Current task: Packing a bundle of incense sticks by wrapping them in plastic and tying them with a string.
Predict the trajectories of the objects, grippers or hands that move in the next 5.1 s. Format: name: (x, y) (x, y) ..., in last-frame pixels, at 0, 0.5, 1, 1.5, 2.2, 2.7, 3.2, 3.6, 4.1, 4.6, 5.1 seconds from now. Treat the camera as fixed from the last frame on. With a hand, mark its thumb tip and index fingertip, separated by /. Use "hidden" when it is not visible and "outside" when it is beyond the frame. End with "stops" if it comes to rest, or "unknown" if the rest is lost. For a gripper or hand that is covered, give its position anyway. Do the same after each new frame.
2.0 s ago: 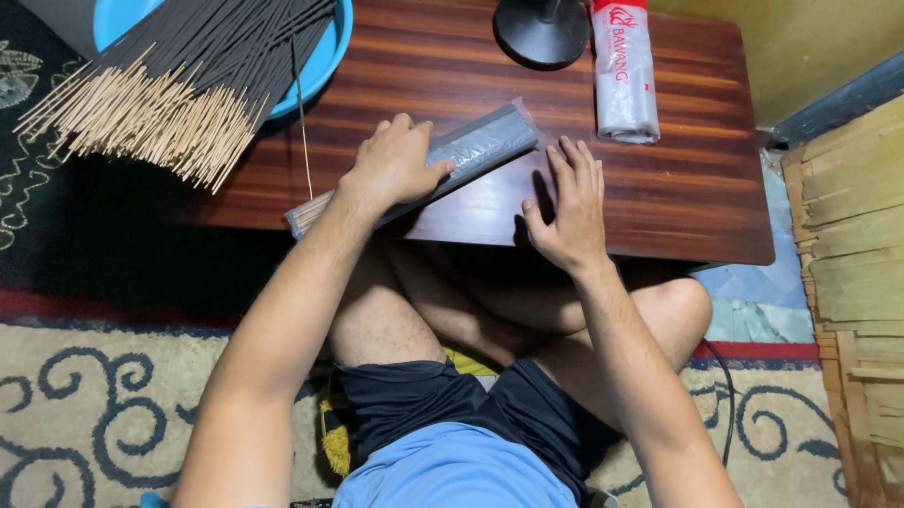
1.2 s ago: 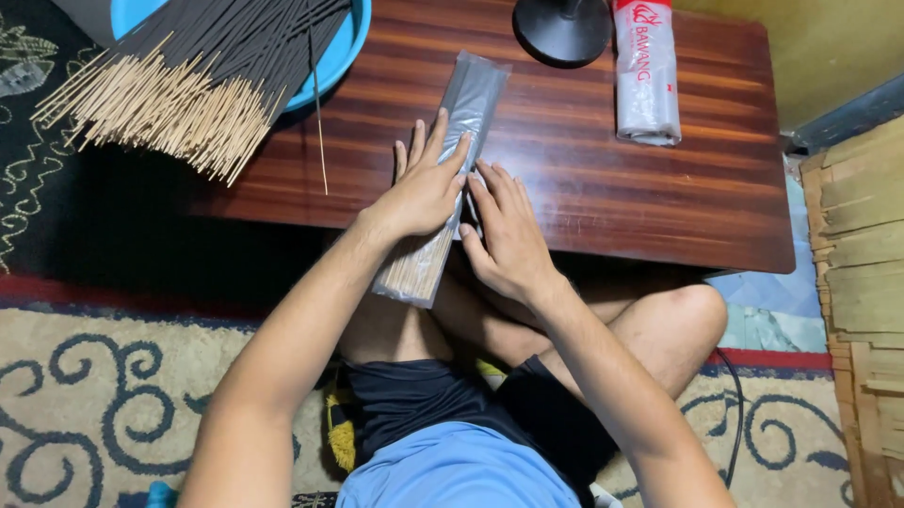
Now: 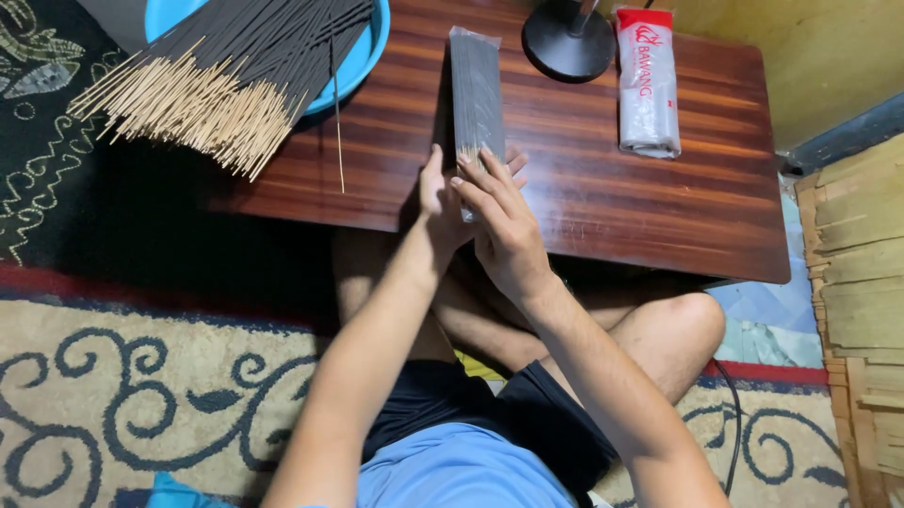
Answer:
plastic packet of incense sticks: (477, 124) (491, 117) (486, 128) (485, 131) (501, 120) (459, 130) (458, 131) (455, 116) (455, 116) (451, 106) (453, 108)
left hand: (434, 146)/(504, 147) (480, 106)/(498, 85) (508, 117)/(480, 122) (491, 115)/(479, 125) (475, 70)/(492, 82) (457, 109)/(440, 69) (483, 148)/(477, 95) (475, 135)/(471, 89) (473, 135)/(474, 90) (448, 110)/(442, 91) (333, 103)/(330, 102)
right hand: (479, 199)/(449, 179) (523, 192)/(516, 162) (524, 221)/(535, 204) (513, 225)/(520, 208) (527, 230)/(539, 187) (462, 249)/(445, 209) (472, 253)/(474, 204) (465, 241)/(494, 173) (468, 237)/(495, 162) (460, 233)/(495, 151) (461, 222)/(498, 151)

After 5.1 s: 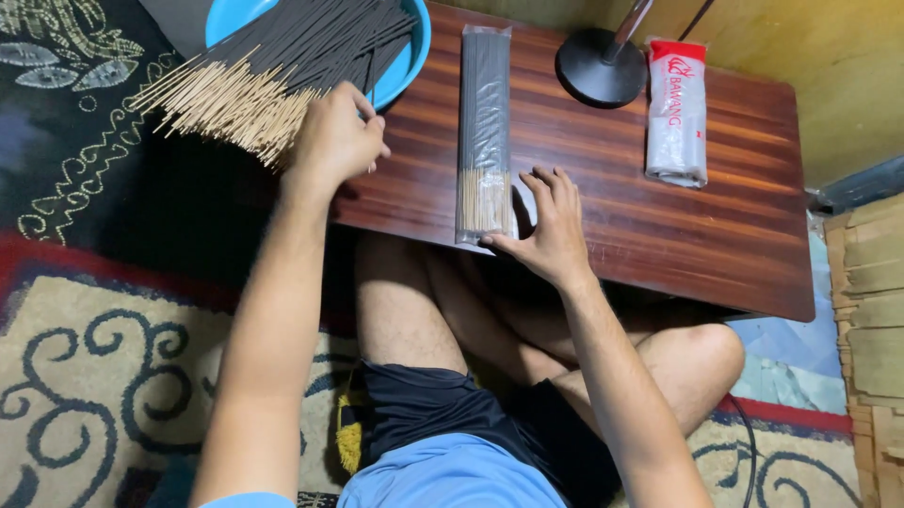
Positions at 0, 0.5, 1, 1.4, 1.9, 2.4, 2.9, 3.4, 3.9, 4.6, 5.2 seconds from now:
plastic packet of incense sticks: (484, 133) (484, 133) (479, 113) (486, 115) stops
single black incense stick: (371, 110) (400, 88) (522, 104) (495, 221) (486, 246) (509, 296) (532, 321) (518, 315) (510, 273) (503, 234) (502, 199)
left hand: (371, 121)/(368, 119) (399, 93)/(392, 81) (505, 236)/(501, 229) (468, 173)/(459, 154) (480, 171)/(482, 167) (478, 195)/(470, 177) (493, 211)/(496, 203) (521, 224)/(502, 218) (512, 224)/(498, 217) (506, 163)/(513, 133) (509, 159)/(510, 128)
right hand: (484, 241)/(525, 174) (483, 239)/(527, 173) (513, 194)/(515, 188) (500, 239)/(487, 240) (483, 248)/(481, 234) (502, 258)/(501, 247) (519, 287)/(522, 281) (509, 239)/(512, 243) (507, 258)/(510, 248) (509, 230)/(522, 226) (514, 232)/(526, 229)

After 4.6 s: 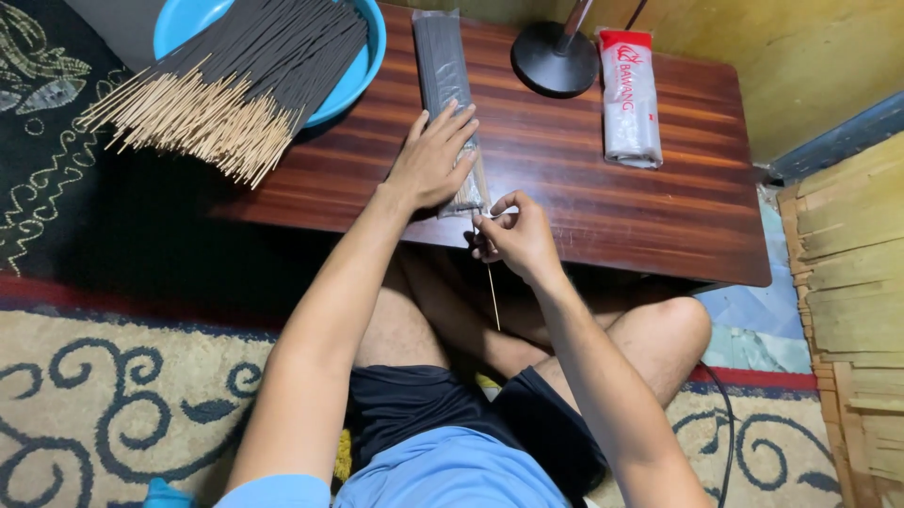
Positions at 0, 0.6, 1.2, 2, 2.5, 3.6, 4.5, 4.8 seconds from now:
single black incense stick: (475, 226) (469, 191) (467, 155) (466, 127) hidden hidden hidden hidden
left hand: (471, 155)/(475, 125) (473, 151)/(472, 120) (475, 149)/(473, 119) (476, 150)/(473, 125) (476, 152)/(473, 127) (478, 152)/(475, 127) (450, 45)/(440, 19) (451, 44)/(446, 20)
right hand: (480, 221)/(492, 216) (484, 223)/(496, 219) (485, 223)/(496, 218) (479, 213)/(488, 199) (478, 213)/(492, 195) (485, 201)/(499, 185) (491, 194)/(496, 180) (487, 195)/(494, 177)

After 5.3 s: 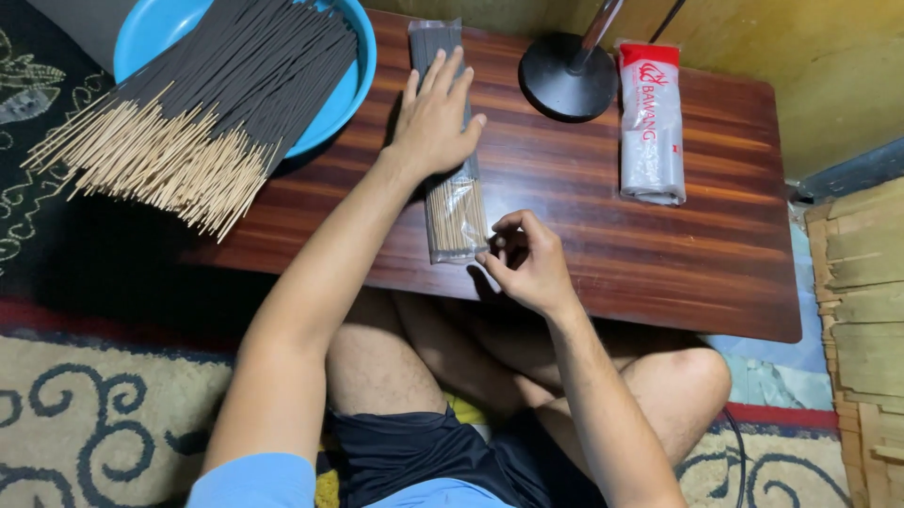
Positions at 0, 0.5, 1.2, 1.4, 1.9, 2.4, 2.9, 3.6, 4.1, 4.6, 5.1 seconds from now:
plastic packet of incense sticks: (448, 138) (437, 159) (439, 160) (439, 160) (439, 160) (439, 160) (439, 160) (440, 158) (445, 166) (440, 159) (442, 154)
single black incense stick: hidden hidden hidden hidden (404, 138) (417, 180) (455, 278) (527, 380) (497, 366) (482, 331) (477, 311)
left hand: (477, 119)/(466, 71) (471, 190)/(456, 137) (255, 129)/(252, 107) (249, 118)/(250, 94) (403, 171)/(409, 151) (447, 215)/(433, 194) (406, 197)/(418, 189) (452, 254)/(461, 245) (469, 261)/(456, 256) (474, 263)/(457, 261) (434, 194)/(432, 186)
right hand: (482, 258)/(496, 232) (478, 269)/(491, 243) (500, 253)/(503, 237) (500, 253)/(503, 236) (501, 251)/(502, 234) (462, 290)/(457, 275) (457, 305)/(463, 280) (503, 352)/(507, 350) (481, 313)/(484, 314) (479, 306)/(478, 301) (474, 279)/(475, 273)

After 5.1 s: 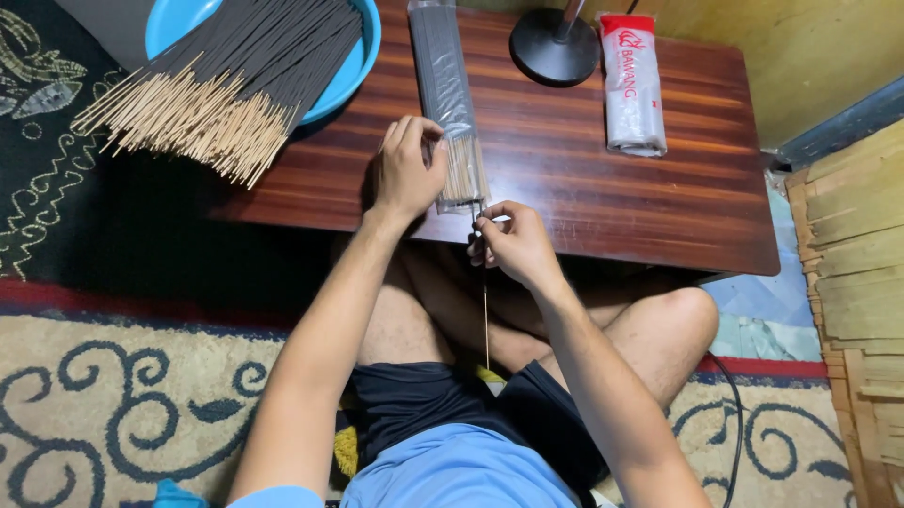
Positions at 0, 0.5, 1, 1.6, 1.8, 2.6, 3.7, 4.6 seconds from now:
single black incense stick: (483, 254) (492, 230) (488, 221) (480, 191) (475, 163) (470, 125) hidden hidden
left hand: (441, 145)/(439, 135) (454, 137)/(462, 101) (462, 145)/(470, 115) (468, 142)/(472, 116) stops
right hand: (480, 222)/(480, 220) (482, 206)/(501, 203) (488, 217)/(502, 202) (492, 226)/(504, 216) (482, 198)/(491, 189) (480, 222)/(481, 207) (484, 206)/(496, 185) (486, 206)/(497, 189)

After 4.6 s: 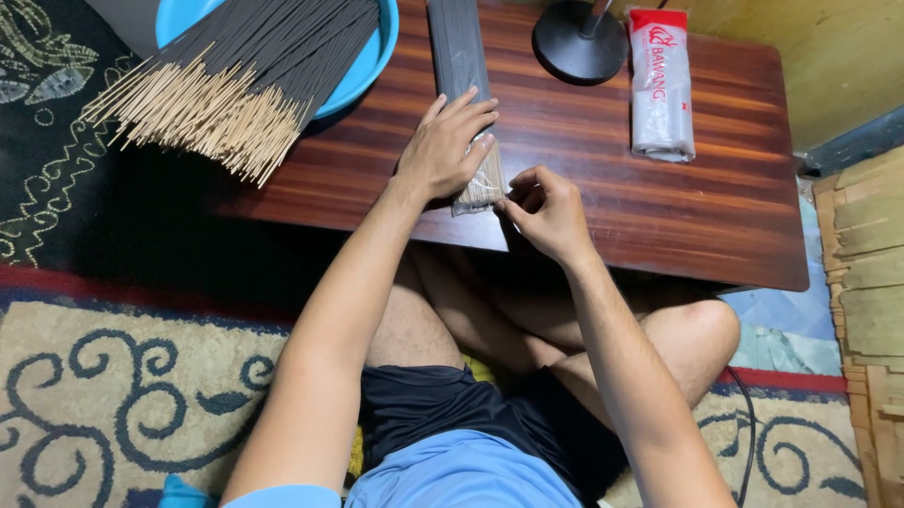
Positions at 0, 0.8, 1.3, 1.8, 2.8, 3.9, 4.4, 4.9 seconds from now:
right hand: (503, 206)/(514, 189) (499, 206)/(512, 193) (489, 209)/(506, 183) (479, 211)/(503, 184) (467, 211)/(501, 178) (492, 204)/(506, 185) (480, 209)/(507, 181) (472, 206)/(508, 174)

